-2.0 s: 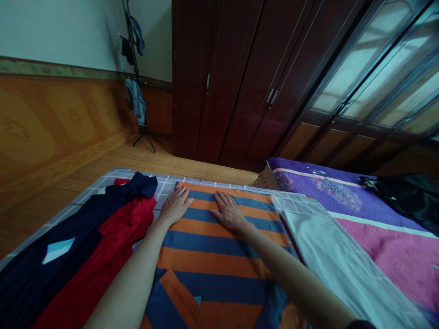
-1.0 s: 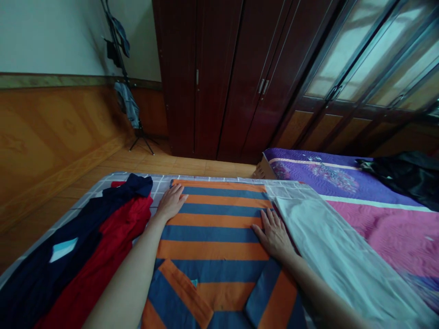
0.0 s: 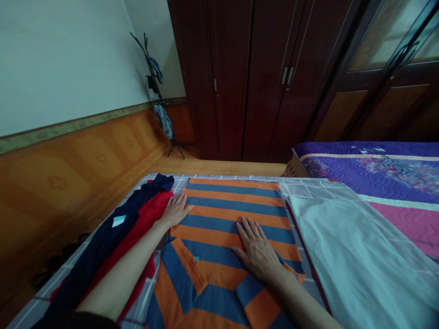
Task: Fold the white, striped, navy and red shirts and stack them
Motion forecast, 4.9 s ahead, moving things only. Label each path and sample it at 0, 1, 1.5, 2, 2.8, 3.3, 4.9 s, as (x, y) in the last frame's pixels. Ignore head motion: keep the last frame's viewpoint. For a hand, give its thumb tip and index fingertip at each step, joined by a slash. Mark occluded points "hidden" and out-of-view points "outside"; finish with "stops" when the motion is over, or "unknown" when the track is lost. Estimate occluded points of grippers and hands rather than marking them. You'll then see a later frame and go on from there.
left hand: (193, 206)/(189, 194) (215, 216)/(216, 200) (218, 237)/(217, 214) (216, 258)/(216, 230) (220, 268)/(225, 252) (233, 311)/(236, 268) outside
right hand: (233, 248)/(237, 225) (234, 249)/(237, 225) (236, 241)/(242, 222) (237, 241)/(242, 222) (237, 241)/(242, 221) (237, 241)/(242, 222) outside

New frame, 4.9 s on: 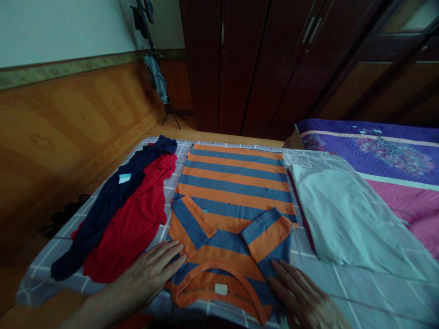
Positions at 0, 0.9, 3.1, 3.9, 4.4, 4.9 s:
orange and blue striped shirt: (232, 215) (231, 209) (232, 212) (234, 193) stops
left hand: (158, 270)/(186, 259) (177, 290)/(192, 247) (173, 233)/(181, 227) (207, 160)/(206, 155) (209, 161)/(210, 153) (205, 162)/(211, 154)

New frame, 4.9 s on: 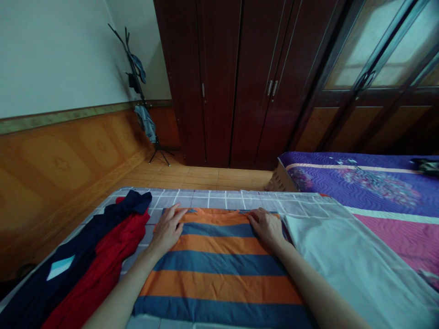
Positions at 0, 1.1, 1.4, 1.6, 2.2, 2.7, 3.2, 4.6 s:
orange and blue striped shirt: (221, 265) (230, 266) (221, 261) (221, 261) (221, 261) (221, 261) (219, 262) (212, 269)
left hand: (181, 221)/(189, 209) (204, 267)/(208, 237) (195, 268)/(194, 238) (196, 268)/(195, 237) (179, 250)/(180, 233) (154, 260)/(159, 239) (128, 314)/(124, 312) (127, 309)/(136, 284)
right hand: (250, 215)/(250, 216) (253, 213)/(253, 216) (254, 212)/(256, 217) (253, 212)/(257, 218) (279, 289)/(276, 269) (299, 296)/(294, 279) unknown

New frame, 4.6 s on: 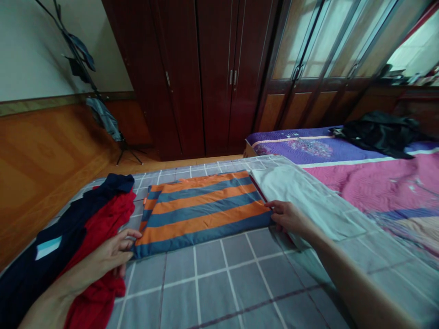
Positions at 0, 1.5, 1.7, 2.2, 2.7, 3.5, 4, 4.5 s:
left hand: (138, 249)/(139, 238) (199, 230)/(197, 208) (202, 235)/(198, 208) unknown
right hand: (273, 217)/(263, 206) (228, 221)/(233, 200) (240, 217)/(246, 198) (225, 197)/(227, 186) (216, 191)/(217, 183) (213, 195)/(219, 186) (214, 200)/(216, 202) (207, 212)/(208, 194)

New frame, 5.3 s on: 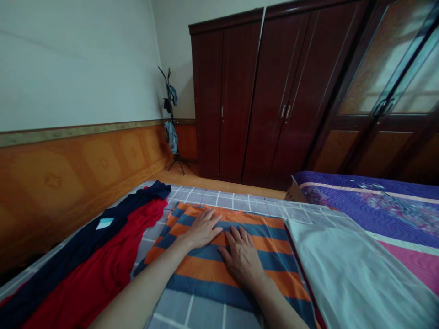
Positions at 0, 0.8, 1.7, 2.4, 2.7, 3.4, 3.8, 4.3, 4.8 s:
left hand: (220, 228)/(221, 216) (190, 207)/(191, 207) (197, 213)/(203, 211) (202, 216)/(202, 205) (201, 216)/(197, 203) (223, 235)/(227, 221) (213, 228)/(212, 213) (222, 236)/(222, 220) (184, 225)/(186, 211)
right hand: (222, 247)/(225, 233) (222, 245)/(225, 233) (223, 246)/(225, 232) (222, 245)/(225, 232) (223, 245)/(225, 232) (228, 242)/(232, 225) (239, 234)/(249, 221) (231, 240)/(235, 224) (241, 234)/(250, 221)

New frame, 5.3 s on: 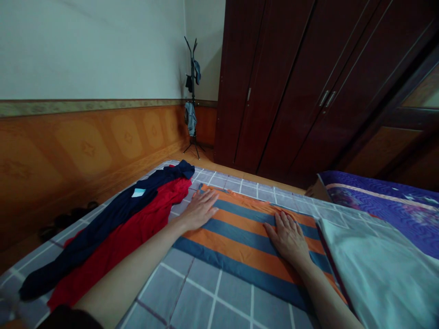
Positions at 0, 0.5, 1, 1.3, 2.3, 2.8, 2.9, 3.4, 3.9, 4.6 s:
left hand: (218, 211)/(221, 197) (223, 224)/(221, 206) (246, 250)/(246, 218) (248, 266)/(245, 226) (248, 268)/(244, 226) (245, 269)/(244, 230) (241, 268)/(241, 231) (210, 258)/(214, 227) (212, 239)/(219, 214) unknown
right hand: (268, 227)/(277, 214) (269, 228)/(277, 215) (261, 227)/(267, 214) (240, 239)/(239, 223) (240, 239)/(240, 223) (242, 244)/(243, 227) (245, 248)/(248, 228) (279, 271)/(284, 246) (254, 257)/(259, 235) (300, 265)/(306, 246)

